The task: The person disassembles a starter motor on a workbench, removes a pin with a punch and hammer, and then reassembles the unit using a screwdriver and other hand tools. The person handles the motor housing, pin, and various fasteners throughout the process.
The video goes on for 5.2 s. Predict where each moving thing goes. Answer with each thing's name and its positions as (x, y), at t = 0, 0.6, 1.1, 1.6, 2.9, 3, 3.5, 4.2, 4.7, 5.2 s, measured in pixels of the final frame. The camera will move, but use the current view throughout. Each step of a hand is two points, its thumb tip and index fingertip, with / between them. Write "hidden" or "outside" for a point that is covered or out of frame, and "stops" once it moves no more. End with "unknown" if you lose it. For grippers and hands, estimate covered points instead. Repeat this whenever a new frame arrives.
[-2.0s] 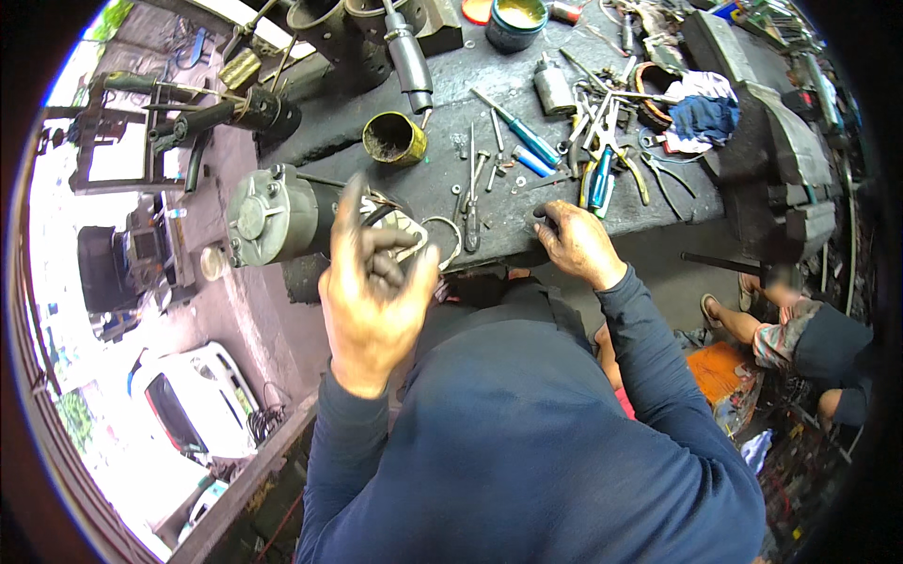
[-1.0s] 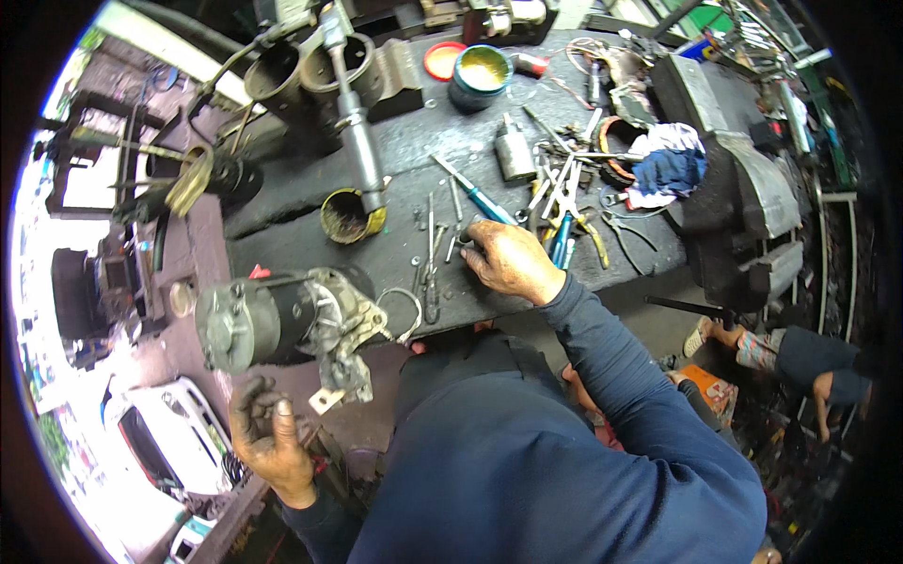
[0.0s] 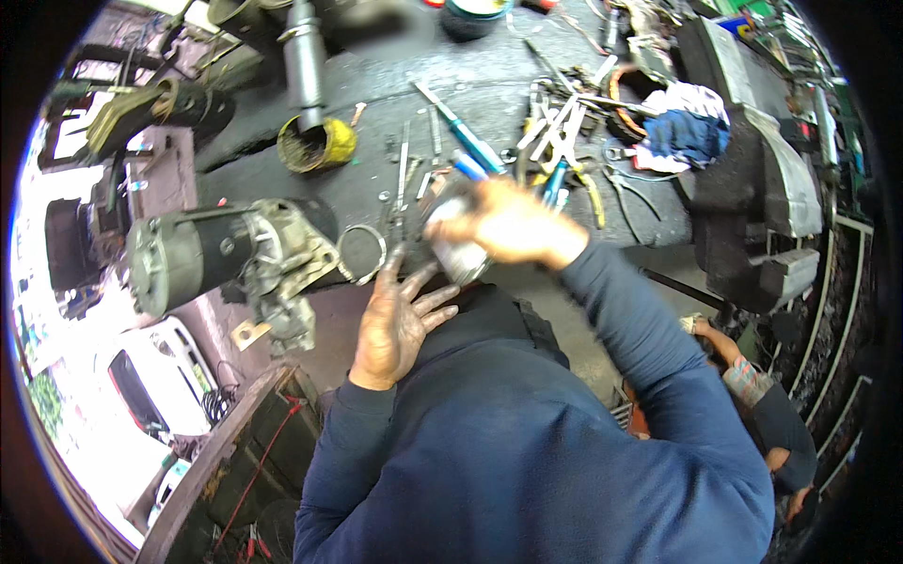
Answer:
silver cylindrical starter solenoid: (456, 243) (385, 330) (384, 328) (378, 323) (368, 351) (364, 352) (330, 341) (310, 366) (321, 364) (320, 356)
small dark coil spring: hidden (384, 216) (384, 216) hidden hidden hidden (424, 299) (297, 399) (314, 396) (311, 386)
yellow-handled pliers: (571, 169) (563, 162) (612, 139) (617, 177) stops
blue-handled hand tool: (555, 182) (558, 187) (623, 160) (645, 185) stops
black-handled screwdriver: (399, 197) (399, 197) (399, 197) (399, 197) (417, 179) (415, 181) (425, 207) stops
left hand: (394, 285)/(416, 250) (373, 317)/(383, 302) (371, 318)/(385, 304) (353, 309)/(384, 300) (347, 339)/(368, 326) (342, 339)/(363, 327) (301, 326)/(318, 317) (286, 340)/(309, 343) (302, 336)/(322, 345) (300, 331)/(321, 337)
right hand: (438, 230)/(450, 215) (519, 243)/(525, 193) (633, 193)/(643, 164) (561, 160)/(569, 135) (419, 219)/(423, 214) (418, 224)/(420, 219) (436, 297)/(433, 285) (311, 397)/(312, 386) (331, 396)/(328, 384) (327, 386)/(326, 373)

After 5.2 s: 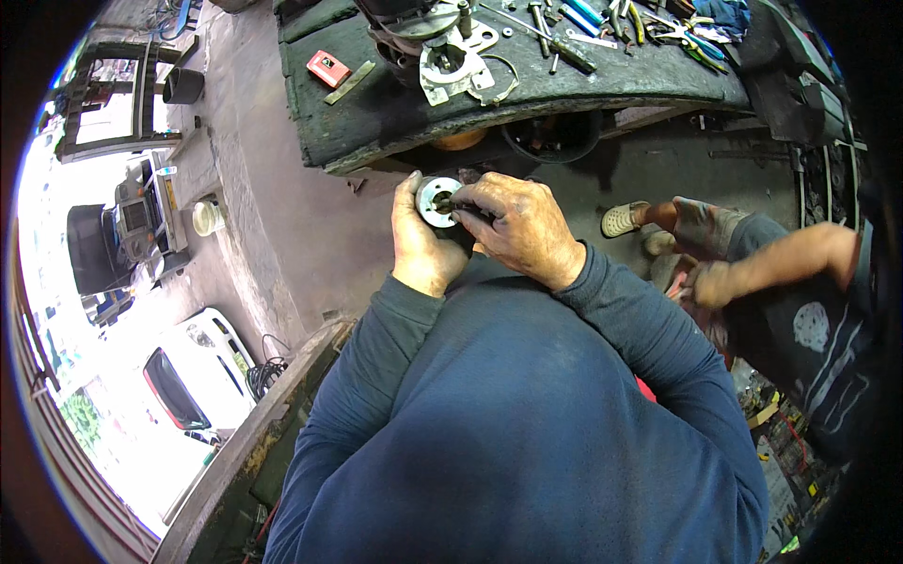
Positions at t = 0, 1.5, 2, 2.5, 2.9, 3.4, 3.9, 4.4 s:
silver cylindrical starter solenoid: (439, 202) (510, 149) (511, 155) (540, 133) (563, 117) (535, 118) (499, 104) (555, 19)
metal solenoid plunger: hidden (551, 136) (559, 136) (600, 117) (614, 110) (589, 139) (551, 136) (582, 66)
left hand: (412, 175)/(440, 177) (484, 126)/(494, 133) (494, 135)/(494, 140) (515, 113)/(521, 116) (543, 95)/(549, 99) (557, 124)/(513, 89) (557, 131)/(456, 61) (599, 37)/outside
right hand: (460, 219)/(461, 200) (564, 116)/(551, 135) (569, 115)/(561, 130) (604, 115)/(605, 111) (611, 122)/(621, 115) (603, 154)/(599, 133) (559, 160)/(558, 127) (594, 85)/(586, 55)

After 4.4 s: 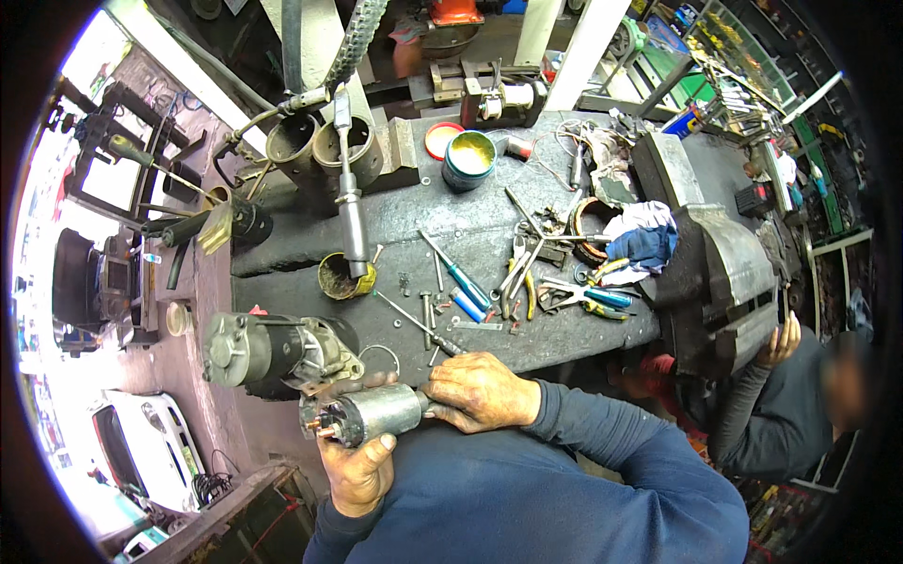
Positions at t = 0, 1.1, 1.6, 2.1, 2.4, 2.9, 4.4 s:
silver cylindrical starter solenoid: (372, 415) (396, 370) (389, 433) (366, 487) (354, 509) (347, 529) (279, 495)
metal solenoid plunger: (423, 403) (431, 336) (449, 407) (430, 461) (410, 487) (405, 493) (339, 479)
left hand: (395, 440)/(348, 378) (425, 385)/(366, 356) (416, 459)/(364, 404) (376, 516)/(342, 438) (366, 533)/(331, 474) (363, 553)/(325, 495) (287, 520)/(239, 453)
right hand: (431, 419)/(429, 395) (506, 167)/(492, 159) (494, 298)/(478, 256) (447, 466)/(446, 419) (423, 495)/(427, 463) (405, 515)/(414, 473) (375, 505)/(340, 495)

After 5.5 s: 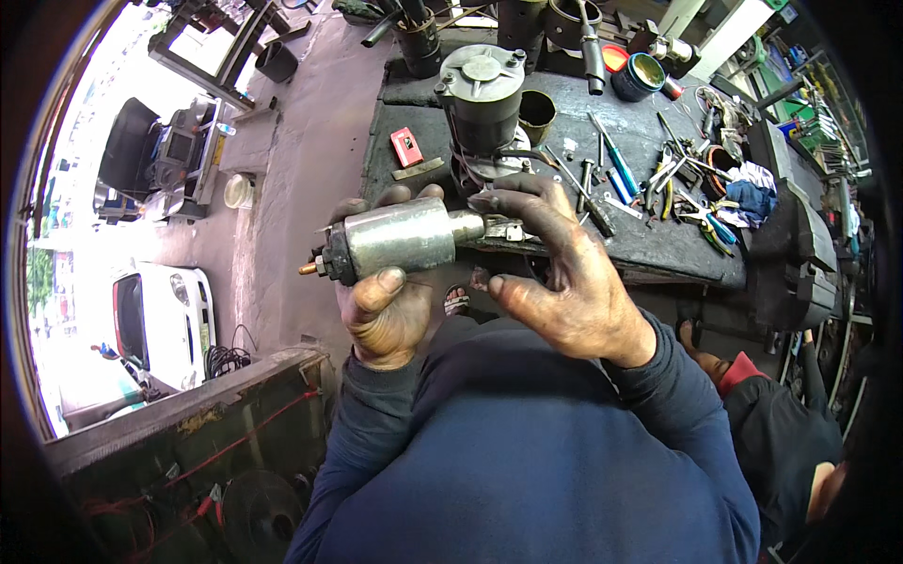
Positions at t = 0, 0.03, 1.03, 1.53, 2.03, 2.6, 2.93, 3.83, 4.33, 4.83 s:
silver cylindrical starter solenoid: (391, 240) (389, 235) (399, 233) (388, 228) (443, 215) (433, 203) (450, 192) (468, 208) (474, 199) (460, 200)
metal solenoid plunger: (468, 226) (465, 224) (462, 230) (459, 219) (503, 227) (484, 204) hidden hidden hidden hidden
left hand: (395, 276)/(358, 189) (392, 276)/(354, 189) (355, 254)/(391, 195) (377, 251)/(371, 194) (448, 235)/(426, 171) (453, 222)/(411, 164) (466, 208)/(434, 158) (502, 216)/(456, 173) (505, 204)/(471, 168) (488, 204)/(457, 162)
right hand: (498, 286)/(483, 204) (488, 285)/(473, 204) (505, 276)/(439, 208) (507, 238)/(506, 210) (510, 241)/(516, 226) (564, 226)/(567, 212) (619, 267)/(623, 251) (602, 262)/(606, 249) (624, 260)/(636, 238) (734, 188)/(757, 178)

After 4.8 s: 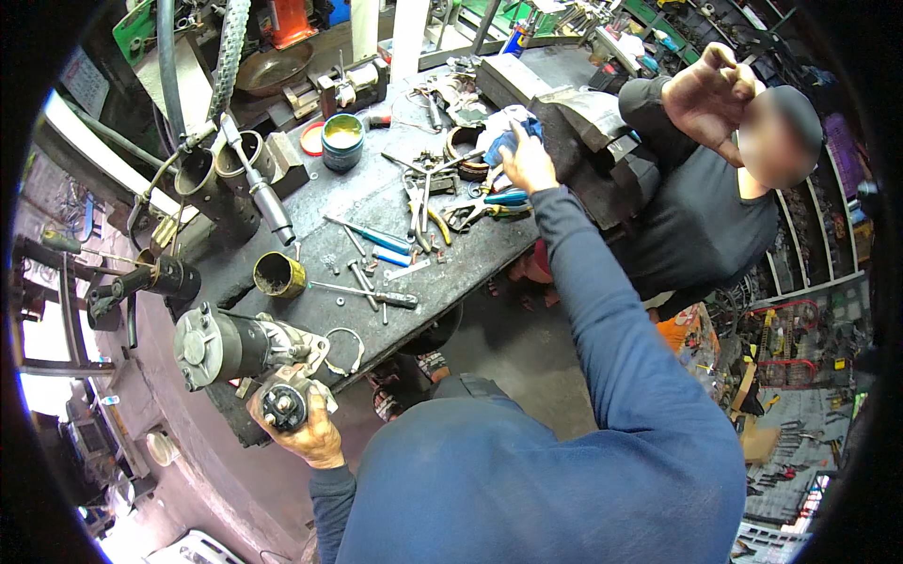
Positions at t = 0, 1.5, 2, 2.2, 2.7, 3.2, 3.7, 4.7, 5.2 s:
silver cylindrical starter solenoid: (288, 405) (305, 373) (299, 381) (300, 383) (298, 394) (283, 426) (297, 456) (301, 418) (290, 427)
left hand: (307, 389)/(262, 380) (333, 368)/(285, 366) (305, 374)/(286, 359) (302, 377)/(291, 363) (341, 389)/(275, 374) (346, 411)/(285, 406) (331, 411)/(277, 418) (330, 379)/(300, 392) (311, 388)/(272, 401)
right hand: (499, 151)/(513, 121) (340, 394)/(317, 353) (291, 419)/(282, 369) (293, 424)/(283, 378) (309, 420)/(274, 385) (288, 443)/(259, 405) (303, 456)/(256, 440) (389, 273)/(393, 273) (356, 374)/(351, 373)

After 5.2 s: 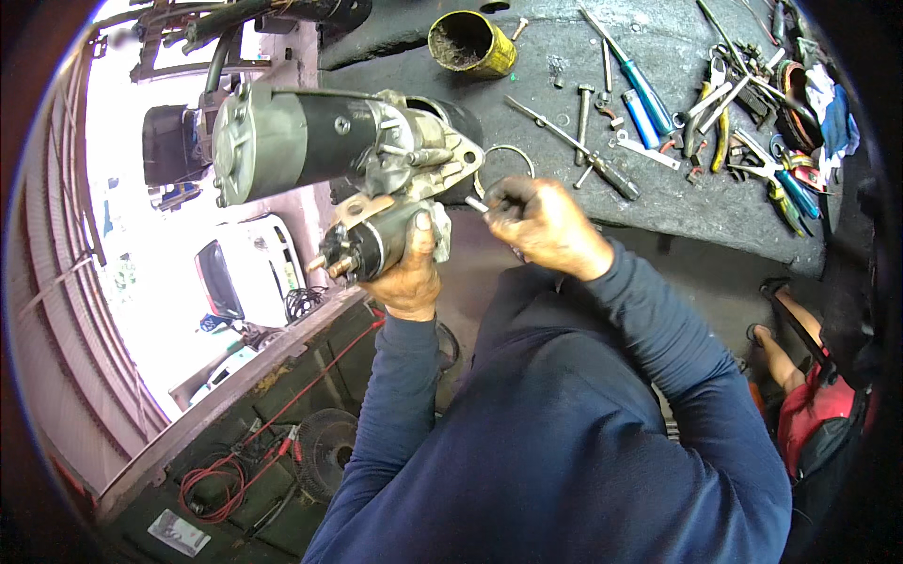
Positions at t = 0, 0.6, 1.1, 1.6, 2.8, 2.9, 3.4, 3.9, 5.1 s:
silver cylindrical starter solenoid: (370, 245) (393, 236) (419, 209) (443, 199) (435, 201) (431, 208) (435, 202) (427, 218) (386, 229)
left hand: (423, 215)/(370, 202) (440, 215)/(387, 195) (461, 188)/(406, 186) (487, 185)/(423, 194) (470, 182)/(419, 194) (464, 184)/(415, 200) (463, 183)/(416, 197) (464, 193)/(414, 204) (432, 192)/(395, 189)
right hand: (495, 220)/(491, 211) (458, 206)/(451, 207) (477, 181)/(461, 187) (521, 203)/(500, 197) (483, 174)/(482, 189) (482, 176)/(484, 191) (483, 169)/(490, 184) (470, 186)/(469, 207) (570, 120)/(568, 97)

